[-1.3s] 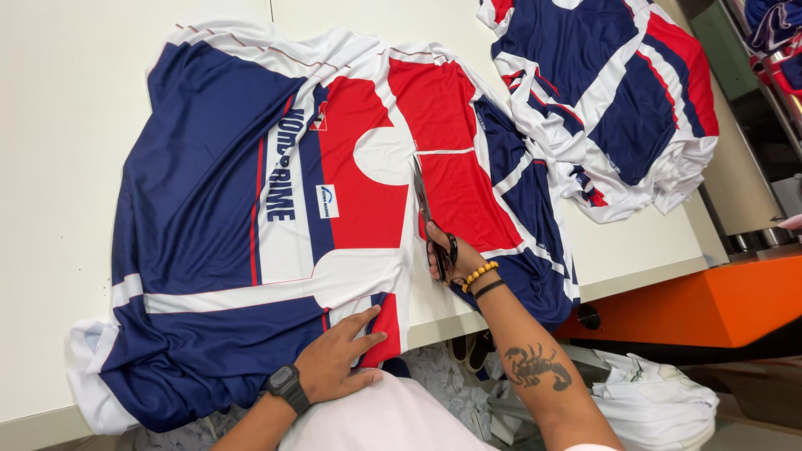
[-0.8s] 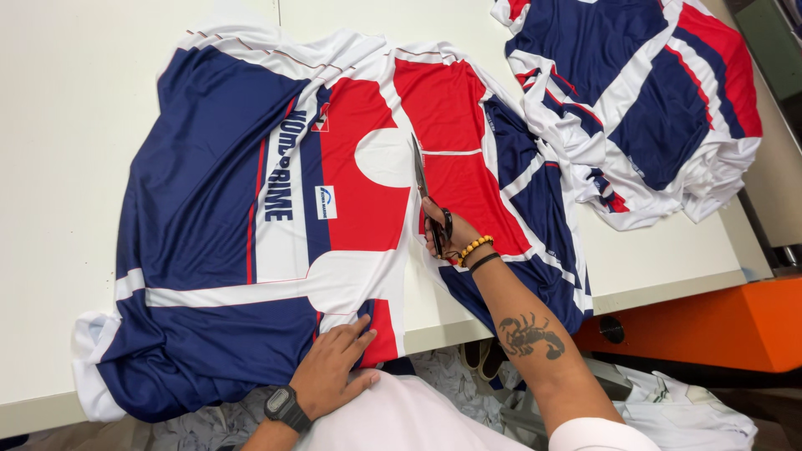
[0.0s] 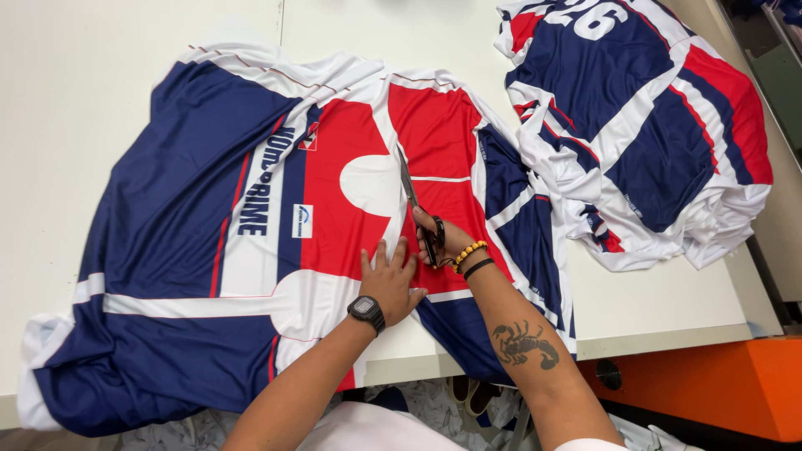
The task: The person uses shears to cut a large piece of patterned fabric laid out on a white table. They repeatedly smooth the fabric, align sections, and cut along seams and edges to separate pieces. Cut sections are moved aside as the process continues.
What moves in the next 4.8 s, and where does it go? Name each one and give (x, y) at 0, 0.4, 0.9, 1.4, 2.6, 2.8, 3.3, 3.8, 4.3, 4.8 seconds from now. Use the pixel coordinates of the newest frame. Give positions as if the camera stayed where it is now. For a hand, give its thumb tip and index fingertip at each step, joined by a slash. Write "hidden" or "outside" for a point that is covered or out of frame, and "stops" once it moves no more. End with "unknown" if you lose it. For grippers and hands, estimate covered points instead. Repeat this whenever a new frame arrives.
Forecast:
black-handled shears: (417, 209) (421, 205) (420, 194) (413, 180) (487, 250) (495, 251) (440, 288) (428, 251) (417, 235) (416, 237)
left hand: (423, 292)/(413, 255) (423, 295)/(413, 254) (424, 303)/(413, 262) (424, 307)/(414, 265) (290, 268)/(254, 227) (267, 259)/(225, 227) (307, 132)/(286, 105) (303, 138)/(278, 111) (304, 140)/(277, 111) (356, 245)/(340, 190)
right hand: (418, 208)/(422, 235) (420, 208)/(427, 233) (416, 199)/(427, 221) (406, 183)/(415, 203) (491, 291)/(513, 271) (490, 293)/(514, 276) (447, 308)/(454, 323) (429, 268)/(439, 285) (424, 250)/(427, 268) (421, 252)/(421, 272)

